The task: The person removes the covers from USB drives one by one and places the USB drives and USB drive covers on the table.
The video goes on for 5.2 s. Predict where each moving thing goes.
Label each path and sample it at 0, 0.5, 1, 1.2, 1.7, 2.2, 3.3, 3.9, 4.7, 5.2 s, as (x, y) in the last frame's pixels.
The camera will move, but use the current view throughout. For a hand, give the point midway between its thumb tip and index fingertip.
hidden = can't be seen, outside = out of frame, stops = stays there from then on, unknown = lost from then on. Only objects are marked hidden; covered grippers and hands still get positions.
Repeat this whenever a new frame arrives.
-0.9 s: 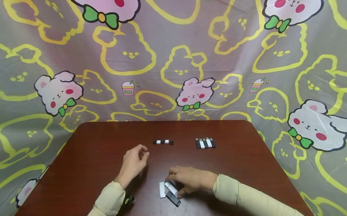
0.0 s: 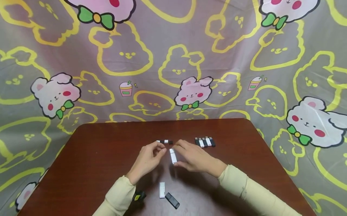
white USB drive: (173, 158) (175, 151) (178, 150) (179, 152) (182, 154) (191, 135) (193, 141) (194, 143) stops
white USB drive cover: (172, 151) (172, 144) (175, 147) (176, 150) (170, 145) (165, 140) hidden (172, 137) (178, 139) (176, 142)
left hand: (165, 151) (174, 146) (178, 151) (178, 155) (174, 151) (169, 143) (169, 140) (173, 138) (179, 141) (176, 144)
right hand: (173, 158) (173, 150) (177, 156) (176, 157) (176, 155) (190, 138) (194, 144) (196, 148) (198, 142) (193, 147)

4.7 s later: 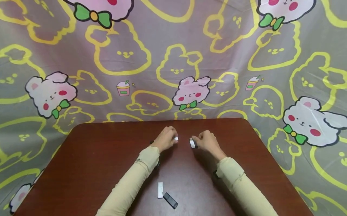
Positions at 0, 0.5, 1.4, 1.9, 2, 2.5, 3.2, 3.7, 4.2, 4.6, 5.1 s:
black USB drive: (172, 202) (172, 202) (172, 202) (172, 202) (172, 202) (168, 198) (176, 178) (183, 152) (185, 153) (186, 156) (191, 145)
black USB drive cover: (166, 196) (166, 196) (166, 196) (166, 196) (166, 196) (166, 196) (173, 176) (181, 148) (182, 150) (176, 146) (168, 141)
left hand: (177, 140) (174, 143) (172, 143) (162, 137) (159, 139) (145, 152) (152, 152) (175, 147) (186, 154) (186, 157) (174, 146)
right hand: (196, 142) (191, 147) (182, 172) (176, 185) (175, 187) (173, 200) (176, 183) (183, 158) (184, 159) (187, 163) (191, 151)

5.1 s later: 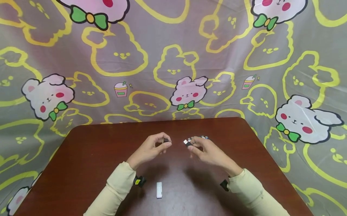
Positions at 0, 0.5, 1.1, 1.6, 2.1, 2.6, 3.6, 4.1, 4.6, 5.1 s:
black USB drive: (189, 145) (189, 132) (185, 142) stops
black USB drive cover: (166, 141) hidden hidden hidden (168, 138) (173, 140) stops
left hand: (171, 145) (170, 142) (168, 144) (168, 140) (170, 139) (174, 141) (173, 143) (173, 142) (159, 139) (149, 143)
right hand: (188, 150) (190, 137) (186, 147) (185, 149) (187, 145) (185, 147) (174, 163) (164, 183) (160, 193) (159, 192)

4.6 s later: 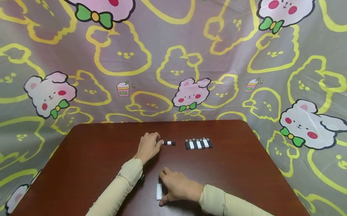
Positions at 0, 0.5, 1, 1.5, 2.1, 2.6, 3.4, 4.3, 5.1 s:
white USB drive: (159, 193) (158, 192) (169, 163) (177, 150) (180, 145) (188, 138) (183, 144) stops
white USB drive cover: (159, 186) (158, 185) (169, 157) (177, 144) (178, 139) (157, 124) hidden (169, 139) (179, 142)
left hand: (161, 140) (151, 144) (161, 141) (177, 145) (180, 141) (160, 126) (166, 141) (170, 139) (179, 143)
right hand: (160, 195) (159, 194) (170, 164) (177, 150) (176, 149) (187, 144) (183, 148) (181, 146) (194, 130)

